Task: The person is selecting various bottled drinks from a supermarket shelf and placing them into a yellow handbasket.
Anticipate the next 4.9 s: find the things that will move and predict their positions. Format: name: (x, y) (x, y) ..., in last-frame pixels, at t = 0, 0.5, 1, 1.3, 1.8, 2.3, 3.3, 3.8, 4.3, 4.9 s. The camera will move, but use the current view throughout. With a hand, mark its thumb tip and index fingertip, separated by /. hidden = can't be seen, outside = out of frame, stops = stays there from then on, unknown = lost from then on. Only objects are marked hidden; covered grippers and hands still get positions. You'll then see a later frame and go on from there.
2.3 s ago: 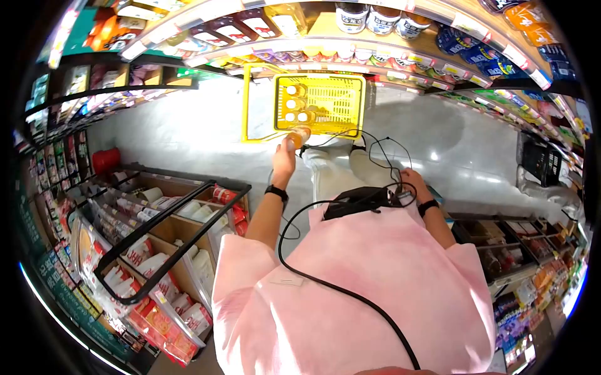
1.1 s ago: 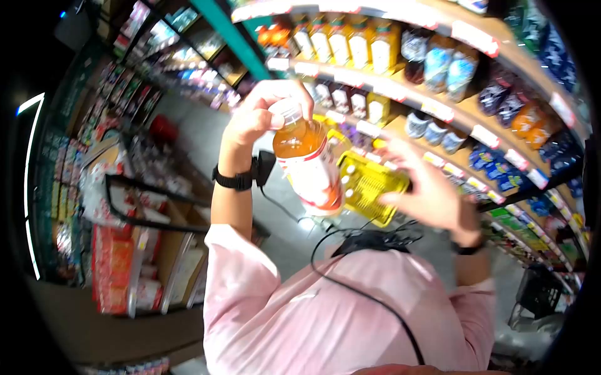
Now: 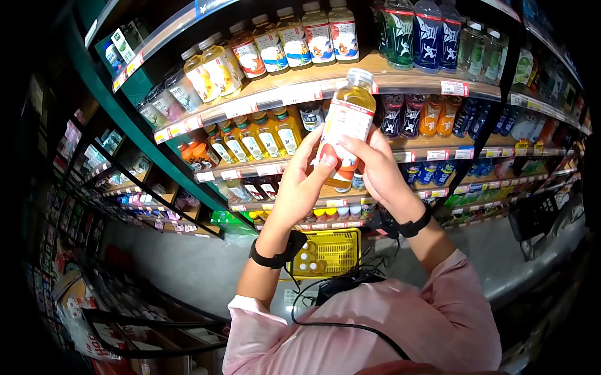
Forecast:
amber drink bottle with red and white label: (346, 127) (260, 53) (249, 58) (243, 61) stops
yellow drink bottle with blue and white label: (317, 266) (317, 266) (317, 266) (317, 266) (317, 266) (317, 266) (319, 270) (297, 238) (291, 177) (303, 177)
left hand: (332, 152)/(327, 125) (257, 224)/(261, 219) (249, 267)/(248, 265) (264, 272)/(263, 269) (282, 275)/(282, 277) (285, 339)/(282, 339) (315, 261)/(316, 257) (289, 230)/(295, 222) (261, 118)/(276, 118) (272, 127)/(287, 123)
right hand: (343, 134)/(340, 117) (252, 57)/(259, 46) (240, 63)/(252, 47) (239, 69)/(253, 48) (253, 131)/(253, 114) (376, 299)/(376, 297) (398, 309)/(400, 310) (354, 242)/(345, 222) (303, 196)/(289, 153) (318, 193)/(302, 160)

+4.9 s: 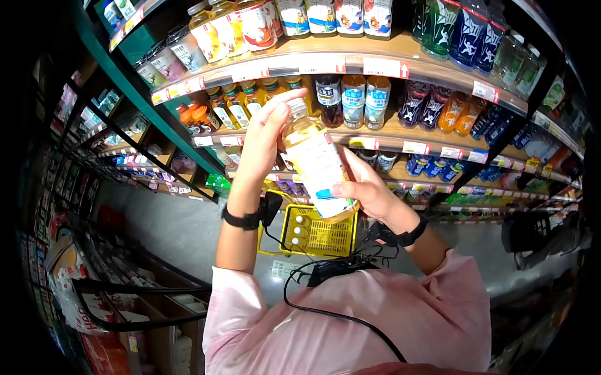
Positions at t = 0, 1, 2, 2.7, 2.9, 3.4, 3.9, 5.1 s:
yellow drink bottle with blue and white label: (316, 162) (300, 16) hidden hidden hidden hidden (288, 15) (288, 15)
yellow drink bottle with blue and white label: (302, 220) (302, 220) (302, 220) (302, 220) (302, 220) (311, 235) (320, 182) (354, 72)
left hand: (289, 101)/(306, 97) (285, 276)/(288, 277) (295, 280)/(293, 278) (302, 260)/(297, 254) (298, 231)/(292, 221) (309, 229)/(309, 224) (306, 173)/(304, 156) (320, 130)/(322, 120)
right hand: (334, 186)/(317, 143) (299, 12)/outside (301, 81)/(307, 59) (386, 300)/(383, 301) (393, 316)/(392, 318) (394, 304)/(390, 303) (342, 220)/(337, 175) (370, 83)/(365, 69)

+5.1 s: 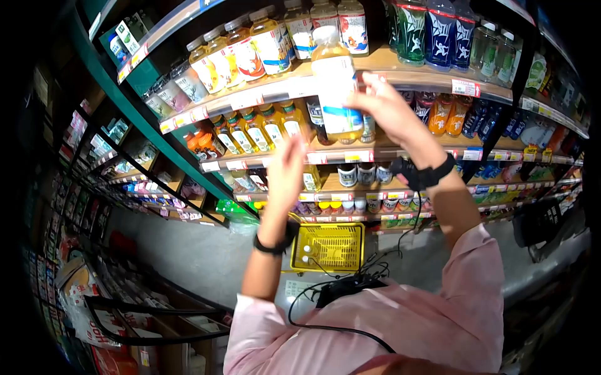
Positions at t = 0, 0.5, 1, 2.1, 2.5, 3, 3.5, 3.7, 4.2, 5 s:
yellow drink bottle with blue and white label: (337, 89) (305, 36) (293, 39) hidden hidden hidden hidden (296, 44) stops
pale drink bottle with white illustrated label: (310, 249) (310, 249) (310, 249) (310, 249) (310, 249) (310, 248) (313, 251) (317, 246) (315, 180) (339, 175)
left hand: (306, 145)/(308, 136) (305, 272)/(307, 275) (316, 289)/(317, 292) (332, 281)/(331, 281) (318, 290)/(317, 287) (309, 249)/(307, 242) (314, 253)/(317, 247) (313, 247)/(319, 241) (299, 132)/(308, 122) (311, 145)/(321, 136)
right hand: (343, 97)/(340, 85) (306, 42)/(314, 30) (299, 50)/(311, 33) (387, 294)/(386, 289) (391, 296)/(392, 293) (395, 313)/(395, 311) (392, 300)/(390, 302) (389, 278)/(391, 276) (327, 204)/(326, 168) (343, 190)/(343, 168)

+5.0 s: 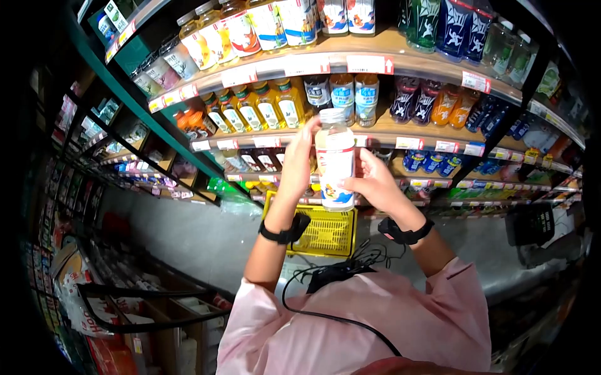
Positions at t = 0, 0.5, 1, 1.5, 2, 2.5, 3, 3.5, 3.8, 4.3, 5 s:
pale drink bottle with white illustrated label: (336, 162) (354, 5) (331, 13) stops
pale drink bottle with white illustrated label: (299, 241) (299, 241) (299, 241) (299, 241) (299, 241) (299, 241) (299, 241) (295, 239) (297, 242) (308, 231) (334, 129)
left hand: (306, 128)/(318, 119) (301, 267)/(302, 268) (300, 272)/(301, 274) (313, 272)/(313, 274) (310, 270)/(310, 274) (321, 268)/(320, 271) (301, 265)/(298, 262) (301, 242)/(296, 232) (302, 242)/(300, 234) (301, 221)/(303, 218) (320, 49)/(337, 50)
right hand: (339, 180)/(340, 155) (353, 7)/outside (332, 21)/(343, 8) (333, 99)/(334, 75) (376, 279)/(374, 280) (378, 280)/(377, 280) (378, 279)/(378, 277) (381, 303)/(383, 302) (383, 305)/(388, 307) (370, 236)/(369, 236) (346, 184)/(348, 139)

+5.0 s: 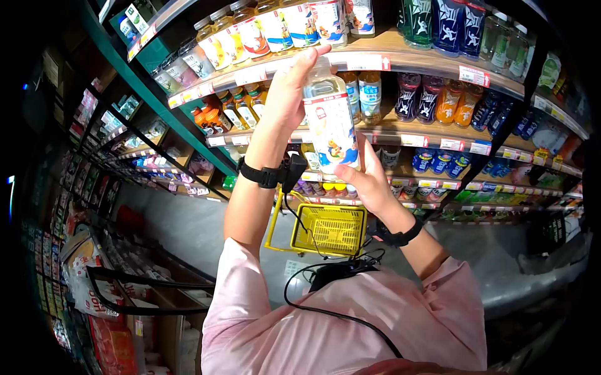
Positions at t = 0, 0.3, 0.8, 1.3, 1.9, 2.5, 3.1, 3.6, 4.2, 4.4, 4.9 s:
pale drink bottle with white illustrated label: (331, 119) (341, 118) (342, 135) (369, 5) (359, 12) (356, 11) (358, 19) stops
left hand: (309, 47)/(329, 48) (317, 49)/(335, 50) (339, 86)/(344, 70) (319, 227)/(317, 226) (309, 274)/(309, 278) (325, 268)/(327, 264) (315, 280)/(316, 281) (328, 264)/(327, 264) (322, 275)/(321, 275) (322, 273)/(321, 273) (293, 280)/(295, 282)
right hand: (336, 165)/(342, 128) (345, 160)/(353, 125) (344, 151)/(346, 118) (369, 3)/outside (360, 23)/(367, 1) (361, 25)/outside (395, 257)/(398, 257) (385, 265)/(382, 273) (383, 264)/(380, 269) (379, 263)/(376, 267) (338, 269)/(337, 273)

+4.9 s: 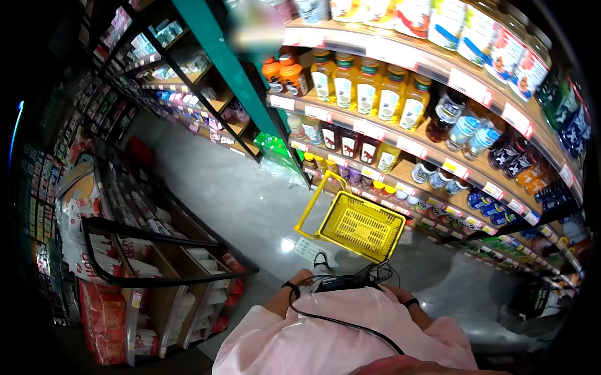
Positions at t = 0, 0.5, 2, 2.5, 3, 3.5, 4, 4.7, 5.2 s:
dark tea bottle with red horse label: (330, 136) (330, 136) (323, 135) (322, 142) (284, 170) (281, 196) (296, 207) (306, 202) (330, 228)
left hand: (317, 276)/(318, 277) (275, 272)/(274, 271) (328, 127)/(320, 118) (325, 144)/(320, 130) (275, 156)/(268, 144) (252, 137)/(262, 142) (261, 140)/(280, 142) (271, 152)/(286, 148) (323, 227)/(317, 218)
right hand: (379, 286)/(374, 288) (356, 292)/(357, 290) (358, 291)/(355, 291) (353, 292)/(353, 286) (380, 267)/(384, 260) (260, 231)/(268, 202) (274, 244)/(281, 220) (285, 242)/(298, 210) (360, 252)/(368, 242)

